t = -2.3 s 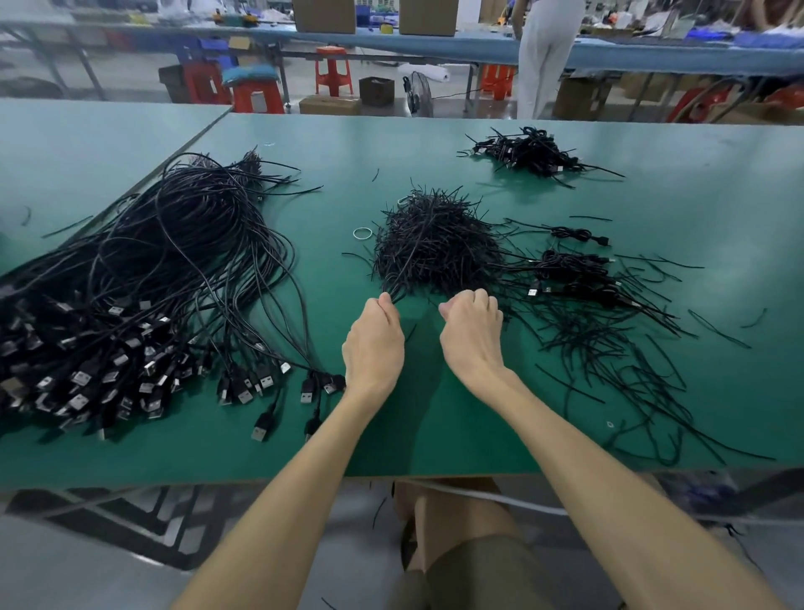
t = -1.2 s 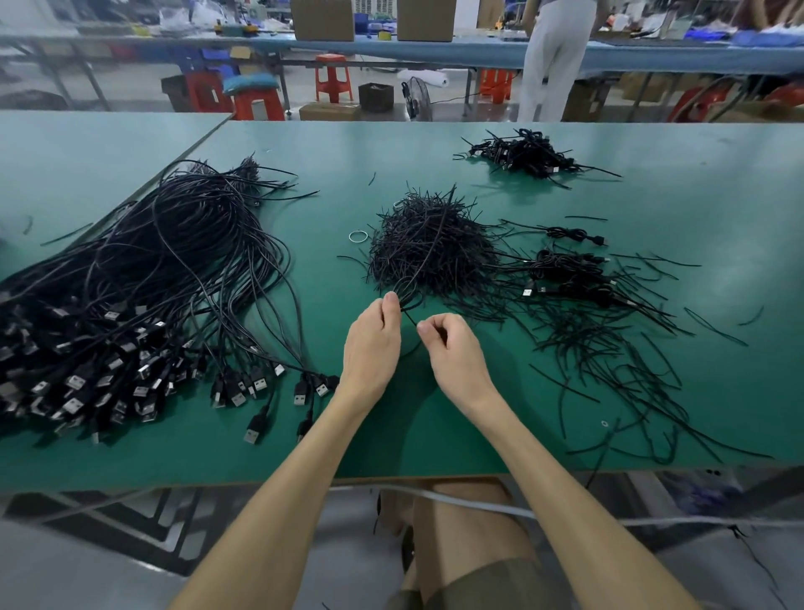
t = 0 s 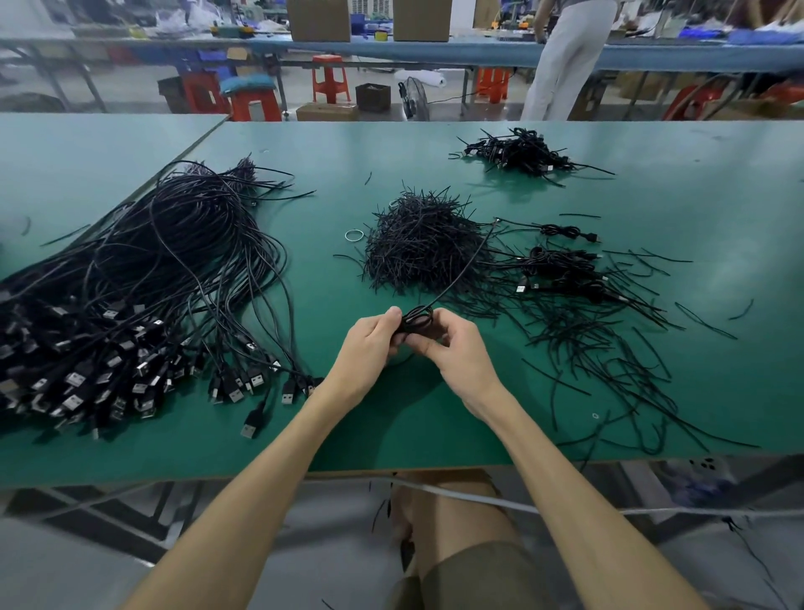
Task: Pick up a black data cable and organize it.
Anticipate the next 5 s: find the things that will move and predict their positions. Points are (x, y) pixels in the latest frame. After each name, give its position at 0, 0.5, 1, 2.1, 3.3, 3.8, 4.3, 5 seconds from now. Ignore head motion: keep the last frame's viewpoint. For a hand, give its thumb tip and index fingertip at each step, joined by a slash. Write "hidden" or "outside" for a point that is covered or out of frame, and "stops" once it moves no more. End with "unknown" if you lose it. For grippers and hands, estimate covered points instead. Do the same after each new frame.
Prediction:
left hand: (396, 306)/(393, 345) (395, 304)/(392, 345) (397, 306)/(392, 345) (408, 324)/(407, 324) (420, 320)/(402, 306) (413, 291)/(415, 310) (416, 326)/(426, 311) (379, 320)/(421, 302)
right hand: (406, 339)/(407, 328) (411, 334)/(409, 328) (413, 331)/(410, 331) (414, 335)/(421, 334) (427, 327)/(431, 326) (434, 329)/(437, 336) (422, 333)/(432, 335) (422, 344)/(425, 335)

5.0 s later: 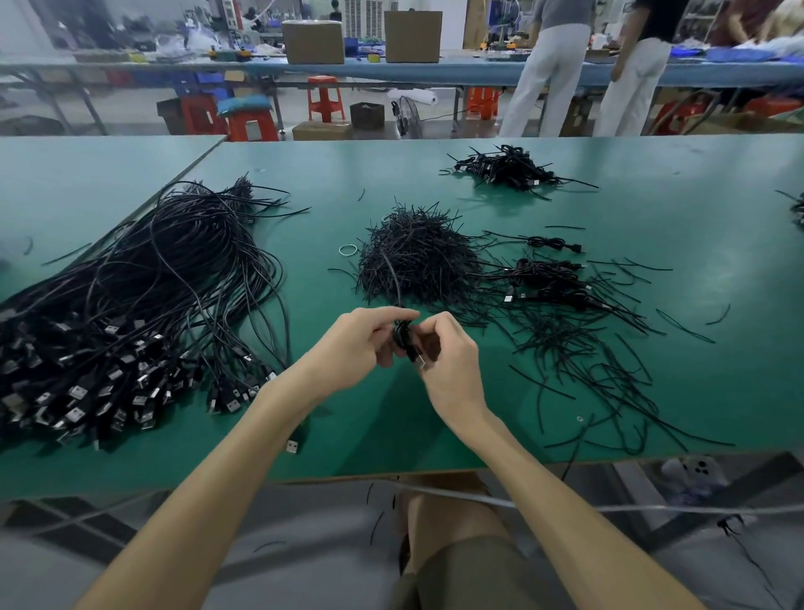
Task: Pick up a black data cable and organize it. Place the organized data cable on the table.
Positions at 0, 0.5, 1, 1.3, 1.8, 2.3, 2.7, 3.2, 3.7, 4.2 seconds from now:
black USB data cable: (406, 338) (412, 334) (407, 316) (410, 312) (427, 327) hidden hidden hidden hidden hidden
black USB data cable: hidden hidden hidden hidden hidden hidden (314, 371) (361, 345) (353, 331) (406, 341)
left hand: (373, 330)/(413, 312) (408, 329)/(402, 320) (408, 306)/(390, 313) (406, 315)/(403, 322) (390, 323)/(384, 332) (298, 343)/(279, 352) (322, 350)/(302, 356) (381, 332)/(383, 339) (447, 355)/(450, 339) (402, 297)/(445, 326)
right hand: (415, 352)/(417, 343) (408, 345)/(415, 347) (412, 339)/(416, 346) (417, 332)/(416, 338) (433, 320)/(435, 331) (552, 285)/(555, 288) (556, 296)/(553, 297) (531, 314)/(539, 305) (446, 346)/(426, 346) (402, 379)/(408, 388)

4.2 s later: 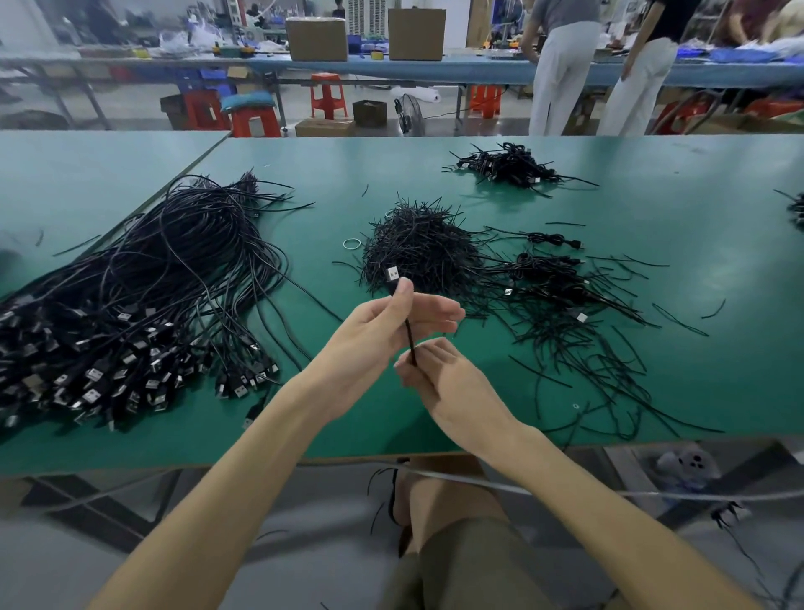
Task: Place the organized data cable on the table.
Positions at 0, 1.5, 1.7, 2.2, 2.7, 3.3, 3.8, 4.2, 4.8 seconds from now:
black USB data cable: (408, 330) (390, 359) (401, 353) (388, 323) (358, 329) (382, 340) (347, 322) (351, 323) (382, 333)
left hand: (406, 286)/(446, 315) (382, 304)/(383, 352) (412, 358)/(404, 396) (398, 319)/(415, 328) (336, 296)/(370, 290) (390, 348)/(385, 391) (334, 288)/(362, 283) (350, 298)/(363, 317) (387, 325)/(407, 349)
right hand: (404, 366)/(410, 376) (407, 356)/(429, 367) (413, 339)/(425, 345) (412, 319)/(416, 320) (389, 339)/(390, 338) (418, 314)/(417, 325) (373, 339)/(373, 365) (370, 361)/(368, 320) (372, 369)/(375, 331)

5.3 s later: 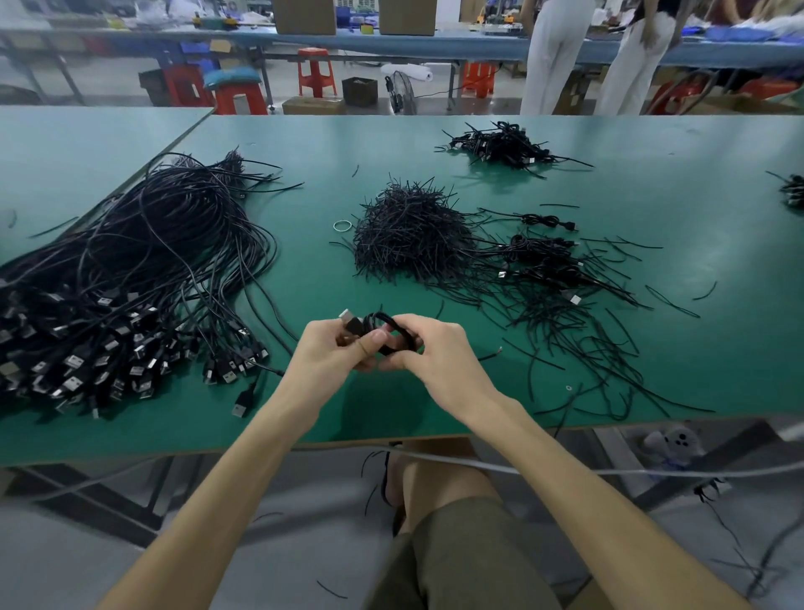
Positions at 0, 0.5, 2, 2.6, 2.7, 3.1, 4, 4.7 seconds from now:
black USB data cable: (384, 331) (374, 350) (386, 313) (381, 315) (389, 324) (389, 330) (382, 329) (388, 330)
black twist tie: (441, 309) (441, 309) (392, 326) hidden hidden hidden hidden (399, 334)
left hand: (381, 333)/(387, 340) (385, 351)/(386, 351) (374, 311)/(383, 342) (372, 309)/(374, 338) (383, 315)/(377, 346) (383, 323)/(367, 356) (378, 320)/(372, 351) (383, 320)/(381, 350)
right hand: (383, 362)/(381, 341) (408, 353)/(387, 351) (399, 320)/(400, 336) (386, 321)/(392, 307) (381, 330)/(386, 299) (374, 337)/(382, 283) (386, 342)/(384, 336) (399, 337)/(405, 345)

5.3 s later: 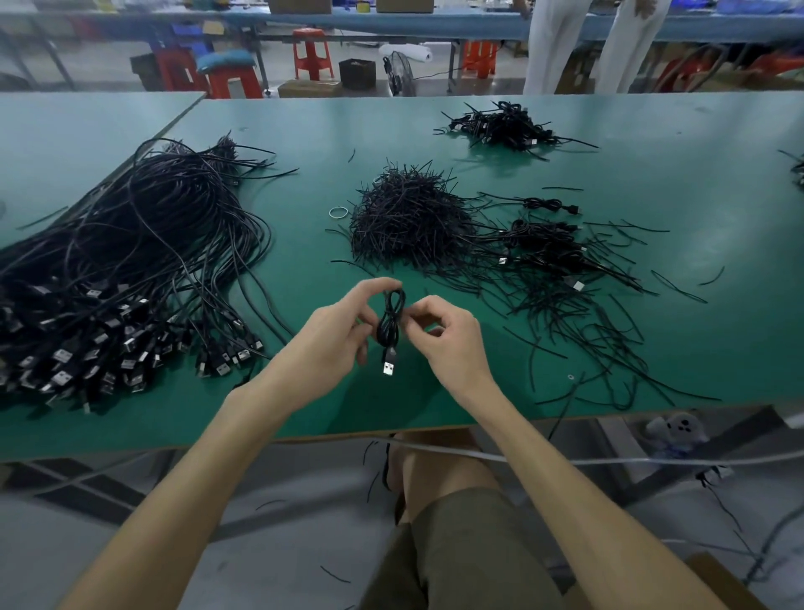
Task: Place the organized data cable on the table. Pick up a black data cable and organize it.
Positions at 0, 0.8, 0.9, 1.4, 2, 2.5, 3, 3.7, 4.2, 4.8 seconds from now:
black USB data cable: (391, 326) (407, 301) (401, 299) (400, 319) (391, 344) (394, 334) (397, 306) (406, 301) (513, 251) hidden
left hand: (361, 324)/(398, 288) (400, 299)/(374, 325) (403, 300)/(383, 331) (396, 334)/(406, 302) (400, 297)/(370, 277) (364, 323)/(378, 327) (394, 306)/(365, 344) (373, 326)/(369, 321) (299, 349)/(293, 339) (324, 363)/(333, 362)
right hand: (403, 319)/(402, 324) (400, 320)/(399, 322) (403, 318)/(402, 324) (401, 321)/(403, 325) (393, 331)/(398, 339) (393, 332)/(397, 339) (391, 327)/(398, 337) (413, 313)/(406, 319) (510, 263)/(504, 260) (563, 260)/(552, 259)

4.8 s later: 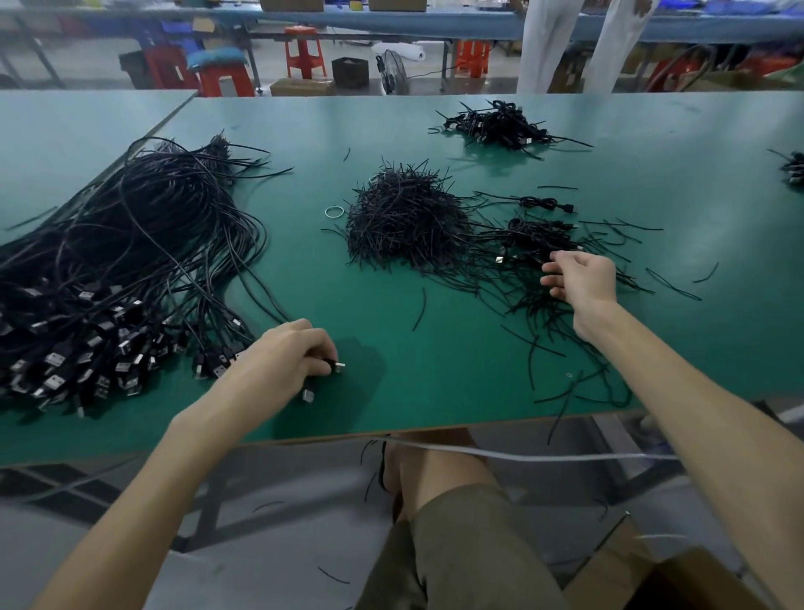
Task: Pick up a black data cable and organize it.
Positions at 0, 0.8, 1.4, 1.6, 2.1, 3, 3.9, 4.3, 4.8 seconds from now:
black USB data cable: (324, 361) (419, 318) (390, 331) (406, 339) (412, 332) (382, 357) (332, 316) (383, 320) (381, 328)
left hand: (323, 365)/(334, 364) (417, 316)/(421, 319) (354, 248)/(373, 288) (375, 253)/(392, 307) (410, 338)/(421, 356) (371, 310)/(362, 362) (286, 257)/(295, 290) (390, 321)/(420, 323) (359, 296)/(398, 291)
right hand: (561, 259)/(551, 259) (401, 366)/(401, 364) (424, 339)/(442, 344) (420, 351)/(427, 352) (428, 301)/(448, 359) (390, 354)/(411, 356) (424, 339)/(412, 352) (418, 294)/(421, 312) (393, 330)/(398, 344)

